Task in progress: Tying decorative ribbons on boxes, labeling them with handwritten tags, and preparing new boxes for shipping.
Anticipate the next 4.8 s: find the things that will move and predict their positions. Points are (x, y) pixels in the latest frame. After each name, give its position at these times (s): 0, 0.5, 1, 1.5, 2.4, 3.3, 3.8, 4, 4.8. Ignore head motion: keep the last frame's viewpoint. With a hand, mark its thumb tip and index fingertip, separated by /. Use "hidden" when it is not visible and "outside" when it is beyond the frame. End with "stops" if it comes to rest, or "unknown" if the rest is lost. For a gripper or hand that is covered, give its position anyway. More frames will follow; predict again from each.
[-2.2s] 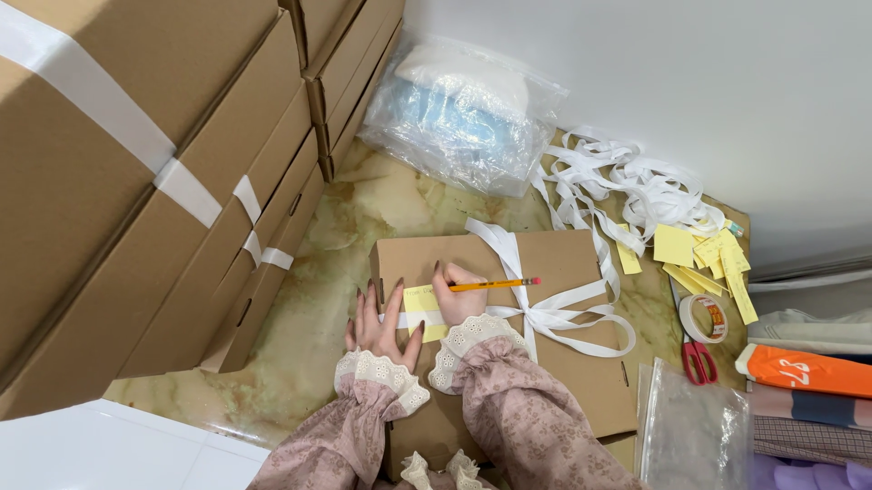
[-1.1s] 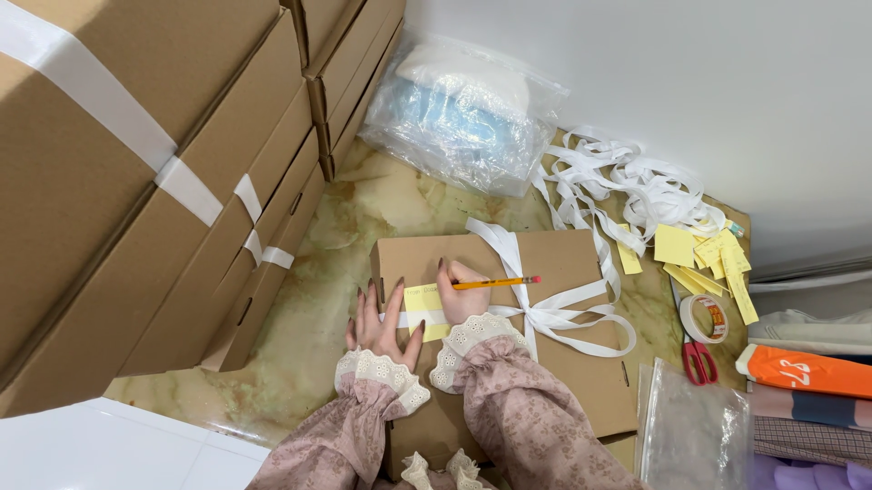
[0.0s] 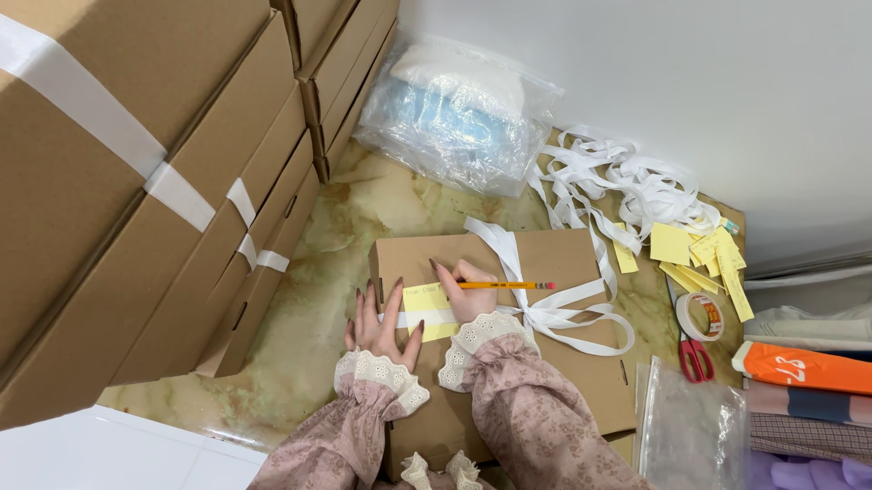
yellow pencil: (503, 284) (502, 280) (504, 281) (510, 280) (511, 282) (514, 279) (515, 278) (515, 282) (521, 284)
right hand: (439, 268)/(453, 290) (443, 267)/(456, 290) (446, 266)/(456, 291) (444, 266)/(455, 289) (451, 263)/(463, 289) (455, 263)/(464, 288) (456, 263)/(466, 289) stops

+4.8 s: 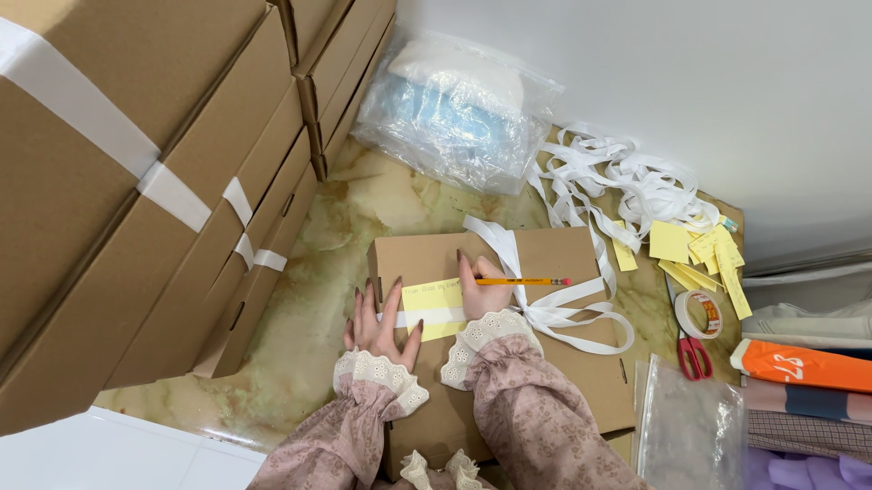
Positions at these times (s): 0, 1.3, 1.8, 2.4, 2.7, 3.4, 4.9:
yellow pencil: (520, 282) (472, 292) (474, 294) (476, 294) (478, 293) (479, 294) (486, 290)
right hand: (461, 258)/(470, 286) (407, 282)/(424, 302) (411, 280)/(426, 302) (415, 280)/(428, 302) (417, 279)/(430, 304) (418, 277)/(433, 301) (427, 275)/(439, 302)

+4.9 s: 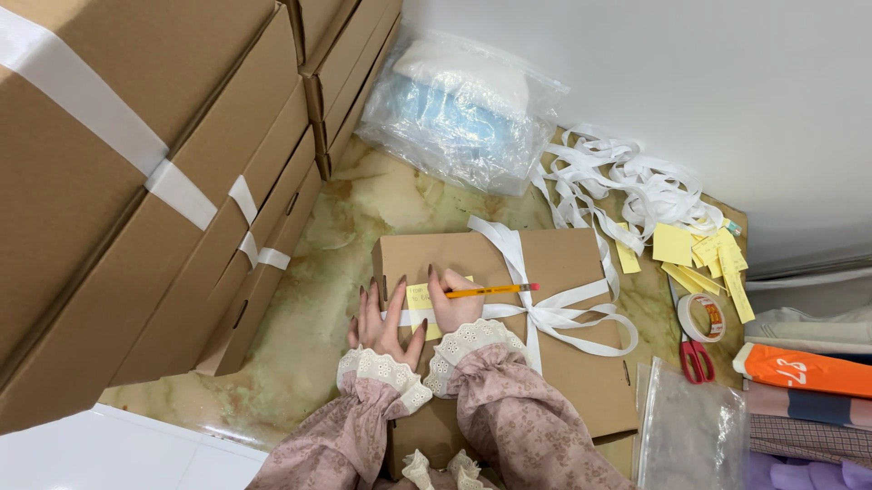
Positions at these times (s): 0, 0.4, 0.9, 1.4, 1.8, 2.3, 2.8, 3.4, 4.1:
yellow pencil: (489, 290) (490, 289) (491, 292) (493, 291) (495, 289) (496, 291) (649, 274) (630, 279) (630, 279)
left hand: (427, 326)/(403, 283) (427, 327)/(403, 284) (426, 327)/(402, 284) (426, 327)/(403, 284) (427, 326)/(403, 283) (427, 324)/(405, 281) (427, 322)/(405, 280) (427, 321)/(406, 276) (408, 395)/(369, 356)
right hand: (431, 274)/(442, 301) (428, 272)/(440, 299) (428, 272)/(443, 297) (432, 271)/(446, 299) (434, 271)/(448, 299) (438, 269)/(451, 298) (588, 250)/(588, 278) (613, 294)/(633, 296) (604, 370)/(607, 365)

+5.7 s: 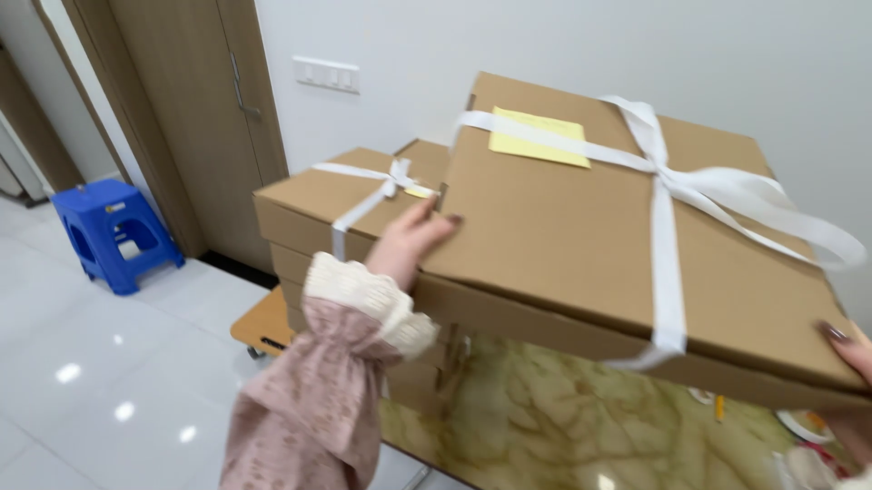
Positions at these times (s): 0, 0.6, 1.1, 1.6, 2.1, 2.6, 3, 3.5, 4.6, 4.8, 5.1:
cardboard box with white bow and yellow note: (634, 231) (405, 179) (414, 193) stops
plain cardboard mailer box: (425, 158) (425, 158) (425, 158) (425, 158) (425, 158) (425, 158) (425, 158) (519, 136) (522, 145) stops
left hand: (468, 222)/(444, 194) (286, 123)/(300, 129) (284, 133)/(280, 118) (575, 312)/(578, 293) (564, 348)/(555, 339) (544, 305)/(539, 304) (540, 303)/(535, 301) (538, 303)/(535, 303) (529, 253)/(529, 280) stops
right hand: (803, 297)/(780, 264) (439, 170)/(467, 165) (467, 206)/(485, 191) (652, 307)/(640, 299) (630, 291)/(620, 285) (536, 199)/(534, 206) (522, 195)/(524, 200) (522, 198)/(523, 204) (533, 214)/(535, 227) stops

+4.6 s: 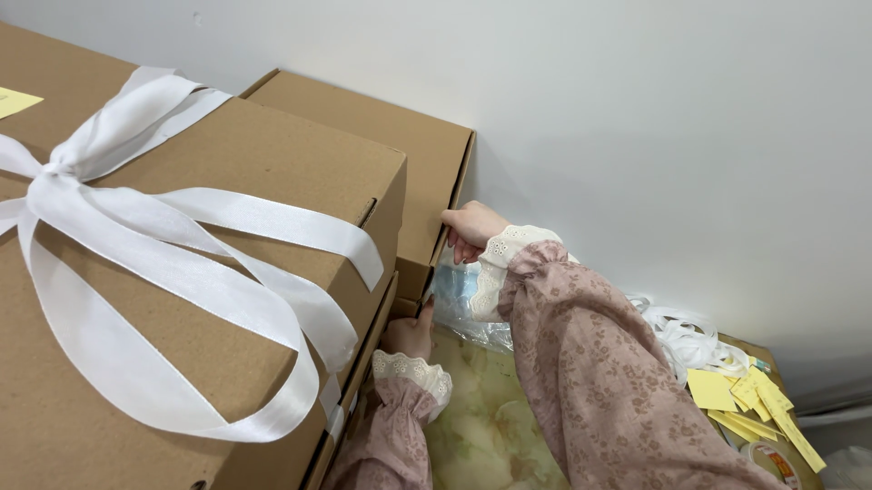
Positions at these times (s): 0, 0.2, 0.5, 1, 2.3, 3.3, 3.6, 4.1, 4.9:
plain cardboard mailer box: (388, 143) (388, 140) (389, 140) (406, 158) (505, 230) outside outside outside outside
left hand: (438, 300)/(439, 339) (437, 298)/(438, 336) (432, 301)/(437, 335) (427, 305)/(435, 332) (425, 320)/(437, 329) outside outside outside outside
right hand: (446, 226)/(450, 247) (447, 224)/(452, 241) (450, 223)/(458, 236) (472, 226)/(481, 229) (623, 275)/(614, 270) outside outside outside outside

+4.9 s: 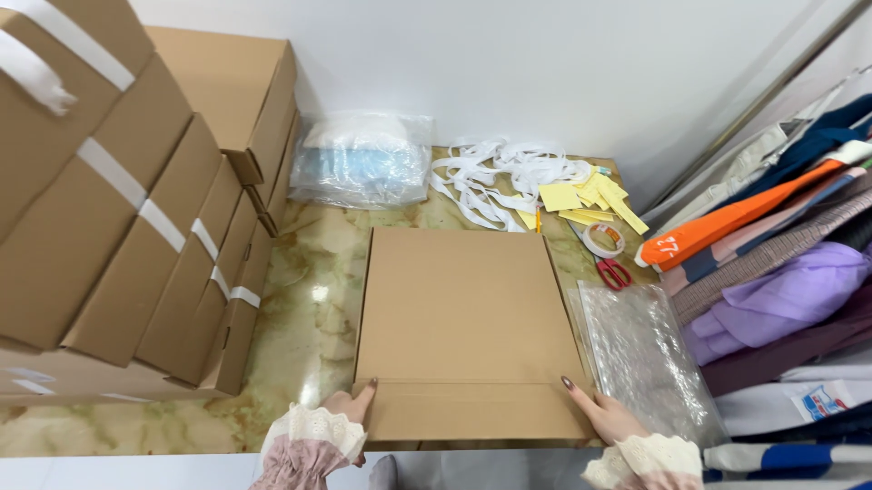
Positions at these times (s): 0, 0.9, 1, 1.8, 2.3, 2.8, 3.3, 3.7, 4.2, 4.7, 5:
plain cardboard mailer box: (466, 333) (458, 293) (463, 298) (514, 232) (521, 175) (513, 170) stops
clear bag with white garment: (361, 144) (361, 144) (361, 144) (361, 144) (361, 144) (361, 144) (360, 145) (353, 152) (340, 220) (359, 230) (444, 260)
left hand: (374, 377)/(351, 414) (360, 269)/(343, 274) (359, 276)/(348, 258) (434, 192)/(424, 165) (454, 145)/(431, 127) (373, 190)/(368, 206) (367, 175)/(371, 178) (354, 163)/(361, 170) (354, 251)/(361, 256) (267, 298)/(313, 299) (332, 267)/(362, 272)
right hand: (567, 382)/(575, 404) (605, 275)/(627, 267) (617, 283)/(638, 275) (681, 188)/(685, 194) (605, 134)/(646, 123) (542, 152)/(576, 131) (493, 175)/(492, 163) (436, 184)/(411, 206) (395, 200)/(393, 206) (406, 213)/(393, 208) (523, 263)/(515, 252)

